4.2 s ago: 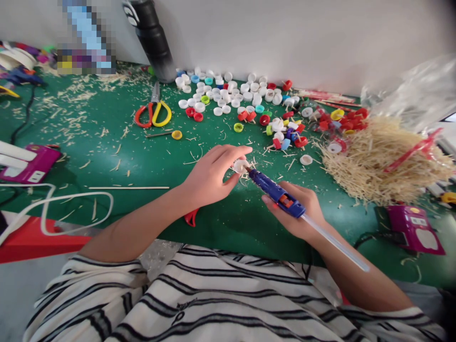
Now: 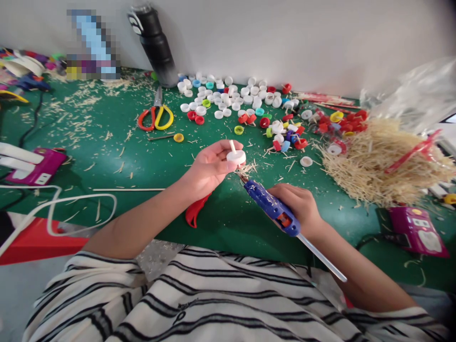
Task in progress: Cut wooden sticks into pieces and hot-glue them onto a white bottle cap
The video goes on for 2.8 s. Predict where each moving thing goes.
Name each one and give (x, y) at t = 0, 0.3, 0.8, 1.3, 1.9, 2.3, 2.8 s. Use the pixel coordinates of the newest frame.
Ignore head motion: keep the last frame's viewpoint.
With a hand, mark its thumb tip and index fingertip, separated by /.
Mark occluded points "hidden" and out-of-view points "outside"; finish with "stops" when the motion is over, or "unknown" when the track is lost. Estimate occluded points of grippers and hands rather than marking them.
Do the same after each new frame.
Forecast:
white bottle cap with wooden stick: (236, 157) (232, 149) (195, 108) (230, 132) (285, 126) (298, 113) (291, 123)
blue hot glue gun: (272, 207) (266, 217) (317, 235) (339, 243) (340, 240) stops
left hand: (239, 164)/(240, 154) (235, 157)/(238, 147) (199, 113)/(192, 104) (234, 143)/(230, 127) (282, 137)/(283, 123) (295, 122)/(300, 109) (287, 129)/(290, 120)
right hand: (268, 209)/(264, 202) (263, 217)/(258, 208) (332, 235)/(319, 225) (350, 260)/(349, 241) (348, 253)/(352, 237) stops

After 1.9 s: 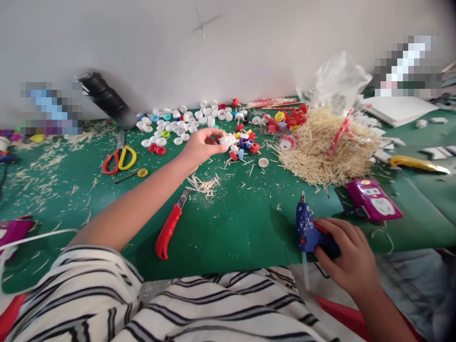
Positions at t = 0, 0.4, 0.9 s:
white bottle cap with wooden stick: (227, 140) (243, 123) (241, 133)
left hand: (228, 150)/(226, 137) (243, 131)/(243, 120) (239, 139)/(239, 130)

